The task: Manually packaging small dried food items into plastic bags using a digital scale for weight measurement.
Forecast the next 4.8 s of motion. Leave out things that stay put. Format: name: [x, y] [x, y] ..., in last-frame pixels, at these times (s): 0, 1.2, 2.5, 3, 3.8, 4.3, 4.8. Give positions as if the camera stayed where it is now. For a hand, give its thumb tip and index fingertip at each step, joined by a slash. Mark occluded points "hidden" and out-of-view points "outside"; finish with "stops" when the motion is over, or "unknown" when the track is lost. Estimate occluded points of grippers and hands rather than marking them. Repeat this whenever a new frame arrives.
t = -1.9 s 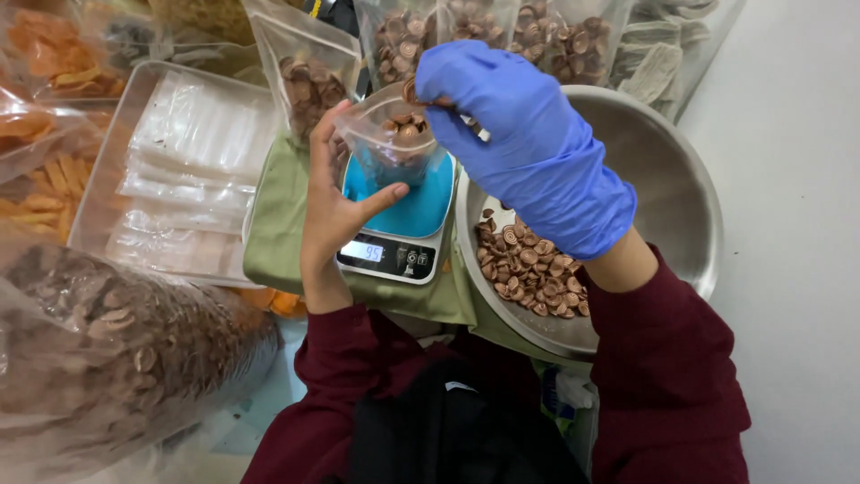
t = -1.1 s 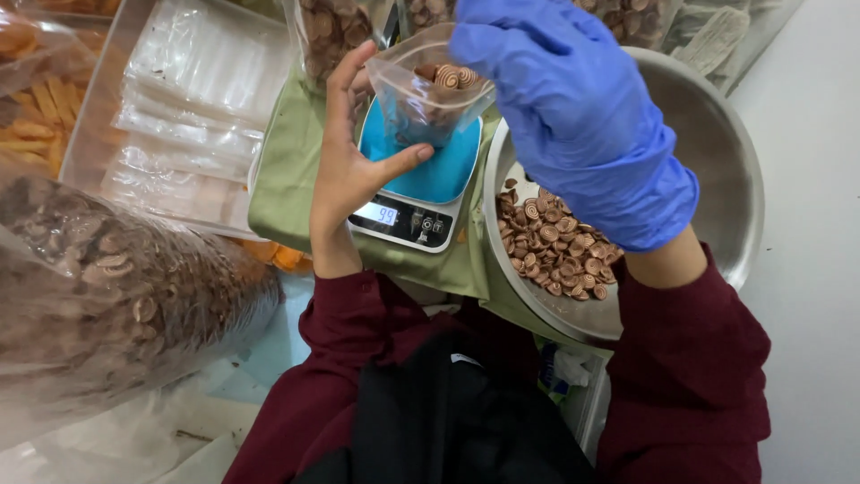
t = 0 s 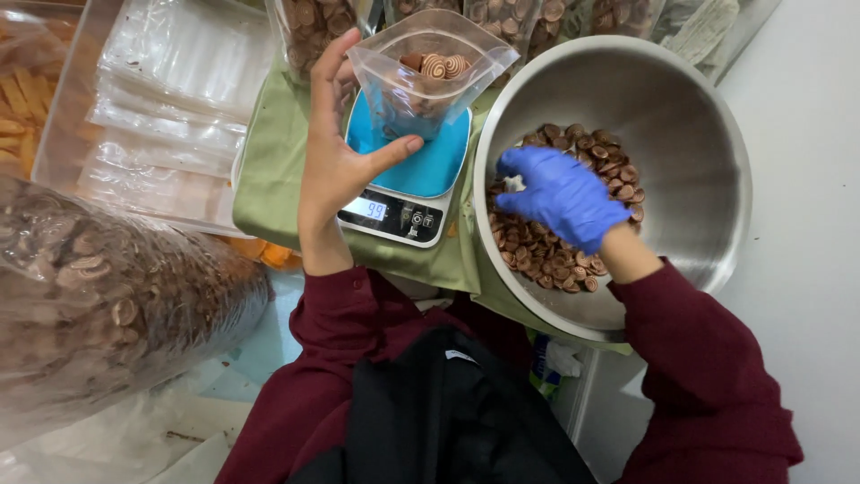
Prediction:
clear zip bag of brown spiral snacks: [423, 78] [417, 82] [423, 83] [411, 76] [649, 48] [544, 95] [556, 112]
left hand: [422, 138]/[351, 36] [407, 137]/[340, 34] [424, 143]/[363, 43] [445, 141]/[407, 97] [615, 206]/[584, 85] [607, 208]/[577, 114] [595, 196]/[535, 193]
right hand: [494, 197]/[495, 174] [466, 22]/outside [536, 118]/[529, 105] [495, 137]/[506, 87] [565, 164]/[574, 95] [523, 215]/[533, 140] [535, 227]/[541, 152]

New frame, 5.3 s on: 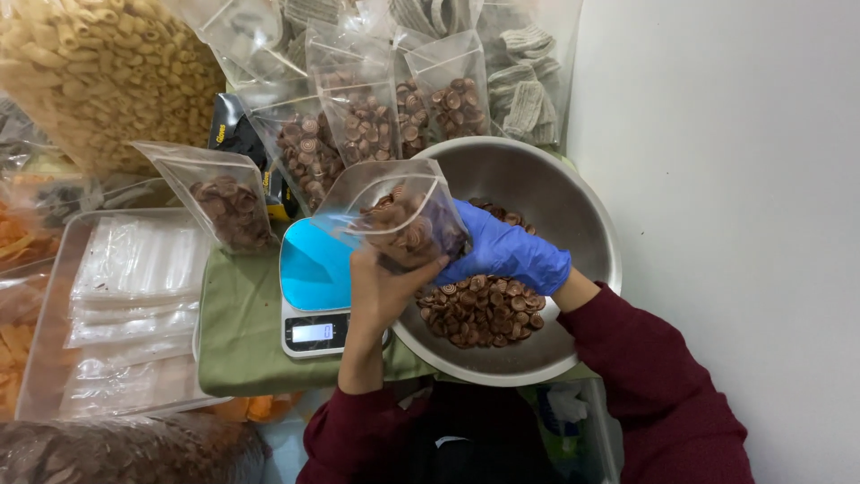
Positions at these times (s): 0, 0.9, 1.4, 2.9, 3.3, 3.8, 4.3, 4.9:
clear zip bag of brown spiral snacks: [399, 219] [429, 220] [427, 231] [448, 244] [447, 242] [446, 256] stops
left hand: [452, 259]/[427, 242] [439, 253]/[409, 204] [433, 240]/[419, 248] [426, 235]/[413, 209] [411, 227]/[418, 219] [434, 237]/[432, 224] [426, 235]/[424, 229] [424, 233]/[423, 228]
right hand: [422, 295]/[406, 227] [421, 264]/[420, 221] [422, 266]/[421, 225] [431, 240]/[430, 200] [434, 233]/[445, 171] [460, 251]/[470, 241] [445, 245]/[452, 236] [446, 237]/[447, 230]

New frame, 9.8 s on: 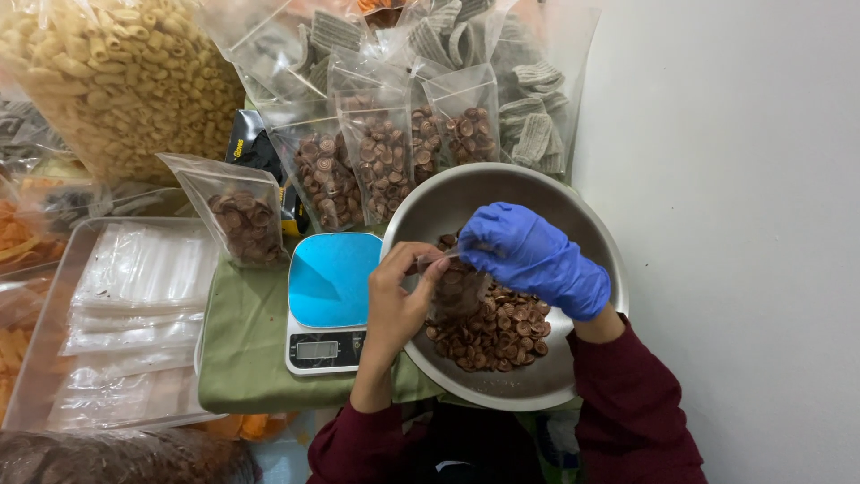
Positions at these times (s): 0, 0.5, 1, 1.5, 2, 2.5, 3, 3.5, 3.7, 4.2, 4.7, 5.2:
right hand: [460, 254]/[464, 248] [492, 236]/[494, 226] [492, 227]/[494, 223] [491, 226]/[494, 224] [484, 229]/[485, 228] [483, 231]/[485, 232] [470, 252]/[473, 244] [480, 248]/[480, 244] [477, 242]/[479, 238] [473, 240]/[476, 239] [458, 246]/[475, 240] [462, 245]/[472, 246]

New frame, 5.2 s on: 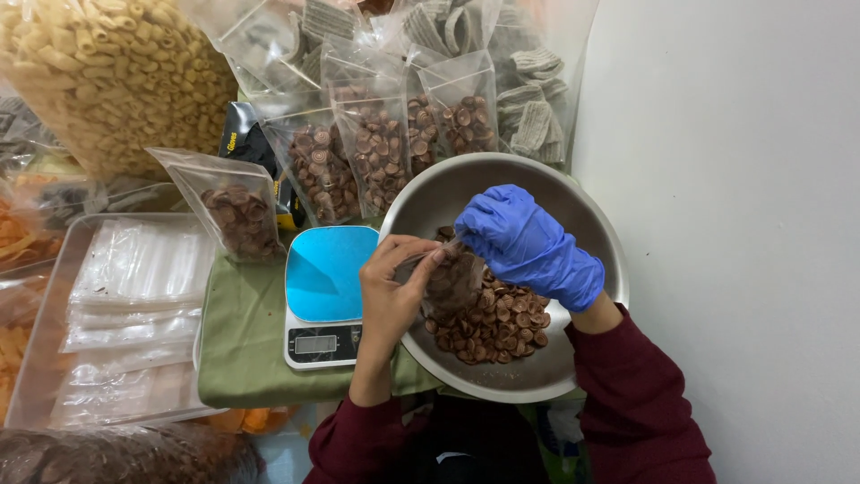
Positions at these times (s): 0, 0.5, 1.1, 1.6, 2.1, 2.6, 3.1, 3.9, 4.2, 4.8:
clear zip bag of brown spiral snacks: [453, 272] [452, 275] [451, 276] [450, 260] [465, 197] [340, 229] [345, 250] [362, 241] [362, 234] [348, 250]
left hand: [442, 251]/[441, 244] [439, 251]/[440, 244] [439, 251]/[441, 245] [446, 259]/[424, 222] [472, 296]/[427, 225] [435, 253]/[416, 232] [413, 259]/[374, 222] [445, 256]/[412, 222] [426, 265]/[407, 238] [438, 263]/[424, 244]
right hand: [459, 236]/[470, 237] [448, 241]/[466, 237] [476, 238]/[467, 236] [475, 224]/[472, 229] [543, 161]/[542, 166] [415, 238]/[414, 230] [424, 247]/[423, 238] [442, 225]/[443, 218] [432, 248]/[437, 242] [427, 239]/[431, 229]

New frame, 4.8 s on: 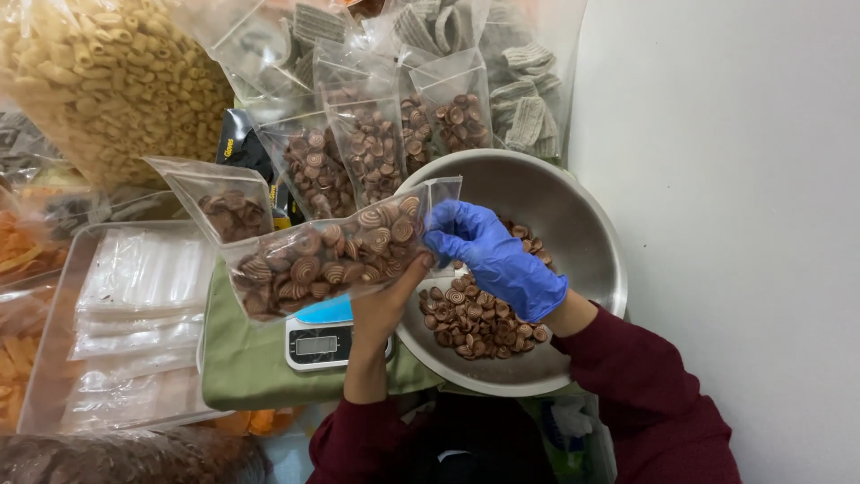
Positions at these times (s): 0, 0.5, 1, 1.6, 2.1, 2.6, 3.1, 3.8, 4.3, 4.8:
clear zip bag of brown spiral snacks: [344, 251] [345, 254] [341, 255] [350, 255] [352, 261] [352, 265] [364, 273] [363, 273] [372, 279] [370, 279]
left hand: [434, 261]/[420, 243] [444, 267]/[433, 255] [444, 243]/[441, 251] [432, 280]/[441, 248] [435, 274]/[446, 247] [443, 287]/[442, 260] [422, 258]/[438, 247] [435, 254]/[446, 248] [438, 249]/[452, 249] [402, 247]/[453, 269]
right hand: [422, 237]/[426, 228] [423, 235]/[425, 229] [414, 247]/[419, 242] [421, 231]/[423, 226] [425, 218]/[427, 217] [428, 219]/[429, 219] [445, 205]/[438, 204] [447, 199]/[443, 197] [455, 198]/[453, 201] [450, 201]/[448, 202]

